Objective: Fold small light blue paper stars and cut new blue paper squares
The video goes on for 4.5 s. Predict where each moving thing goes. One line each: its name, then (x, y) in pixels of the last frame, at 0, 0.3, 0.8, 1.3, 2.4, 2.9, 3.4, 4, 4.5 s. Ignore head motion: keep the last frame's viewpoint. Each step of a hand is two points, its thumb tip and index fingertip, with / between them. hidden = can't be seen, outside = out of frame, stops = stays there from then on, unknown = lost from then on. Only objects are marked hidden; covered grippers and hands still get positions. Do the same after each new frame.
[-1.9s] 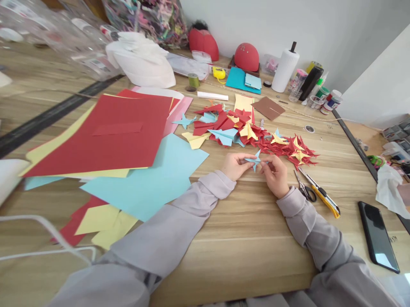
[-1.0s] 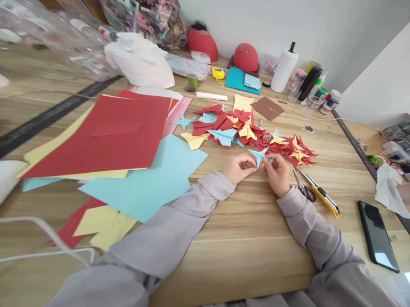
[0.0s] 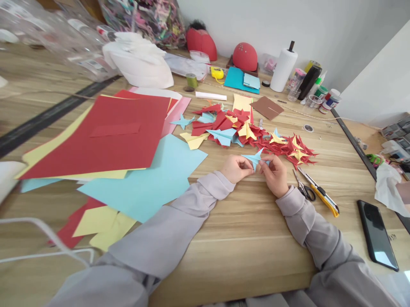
light blue paper star: (255, 159) (260, 156) (252, 166) (252, 167) (255, 161) stops
left hand: (258, 172)/(252, 171) (257, 167)/(252, 154) (256, 160)/(256, 157) (255, 159)/(255, 158) (257, 165)/(256, 160) (256, 164)/(254, 160) (256, 163)/(254, 159) (254, 162)/(256, 159) (254, 159)/(254, 157)

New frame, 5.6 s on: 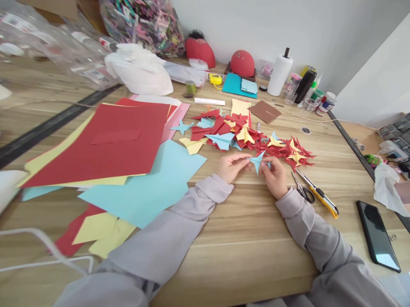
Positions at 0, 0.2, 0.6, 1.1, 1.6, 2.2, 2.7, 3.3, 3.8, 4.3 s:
light blue paper star: (258, 161) (256, 161) (256, 164) (258, 161) (256, 162) (264, 159) (304, 146) (296, 149) stops
light blue paper sheet: (151, 186) (151, 186) (151, 186) (151, 186) (151, 186) (151, 186) (151, 186) (151, 186) (151, 186) (172, 176)
left hand: (252, 160)/(253, 157) (253, 163)/(252, 160) (252, 166)/(251, 163) (250, 161)/(249, 160) (255, 167)/(253, 162) (250, 158)/(249, 150) (253, 161)/(251, 156) (253, 164)/(252, 159) (251, 162)/(253, 161) (206, 164)/(190, 158)
right hand: (262, 163)/(262, 163) (261, 164)/(261, 164) (261, 165)/(260, 165) (264, 163)/(263, 163) (260, 164)/(259, 164) (270, 164)/(267, 164) (309, 149)/(307, 151) (297, 153)/(295, 154) (256, 176)/(263, 184) (256, 175)/(262, 182)

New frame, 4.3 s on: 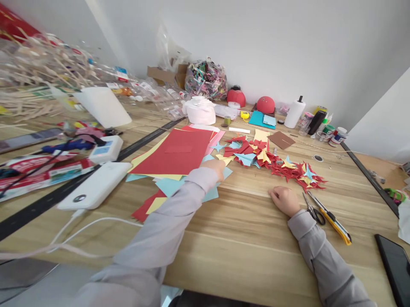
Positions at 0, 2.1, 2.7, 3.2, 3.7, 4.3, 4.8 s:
light blue paper sheet: (206, 182) (256, 204) (255, 199) (253, 212) (264, 205) (266, 201) (266, 207)
left hand: (233, 175)/(223, 169) (244, 220)/(252, 202) unknown
right hand: (270, 191)/(275, 199) (279, 212)/(273, 207) (272, 221)/(265, 211) (283, 209)/(271, 208) (281, 215)/(267, 209) (280, 210)/(283, 215) (282, 213)/(288, 197)

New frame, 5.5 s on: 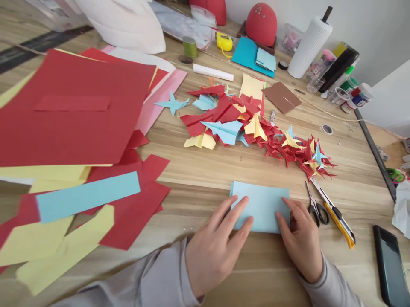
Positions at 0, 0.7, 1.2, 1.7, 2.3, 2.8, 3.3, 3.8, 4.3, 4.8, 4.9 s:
left hand: (236, 232)/(251, 220) (249, 234)/(251, 212) (248, 234)/(257, 214) (249, 235)/(257, 214) (247, 234)/(256, 215) (248, 235)/(255, 215) (250, 236)/(255, 215) (252, 238)/(258, 215) stops

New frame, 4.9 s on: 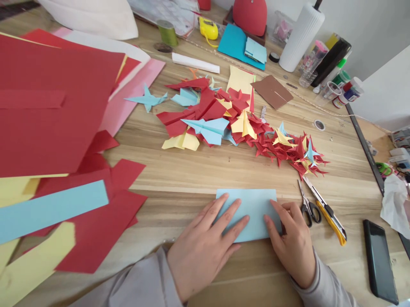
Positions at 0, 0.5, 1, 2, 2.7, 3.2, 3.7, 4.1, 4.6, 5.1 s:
right hand: (270, 219)/(270, 201) (268, 222)/(270, 200) (257, 232)/(258, 207) (257, 231)/(258, 207) (256, 232)/(258, 207) (261, 229)/(264, 204) (271, 219)/(273, 200) (272, 219)/(273, 203) (273, 216)/(274, 204) (272, 216)/(273, 202)

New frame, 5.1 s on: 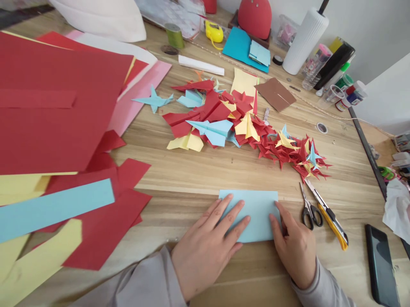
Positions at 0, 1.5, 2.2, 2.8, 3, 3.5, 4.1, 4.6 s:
light blue paper sheet: (250, 216) (251, 215) (250, 215) (257, 212) stops
left hand: (244, 244)/(250, 219) (244, 245)/(251, 219) (246, 247)/(251, 219) (262, 222)/(253, 216) (266, 217)/(261, 210) (261, 223)/(266, 206) stops
right hand: (274, 218)/(275, 204) (266, 223)/(268, 203) (266, 222)/(267, 203) (271, 216)/(267, 202) (271, 214)/(267, 203) stops

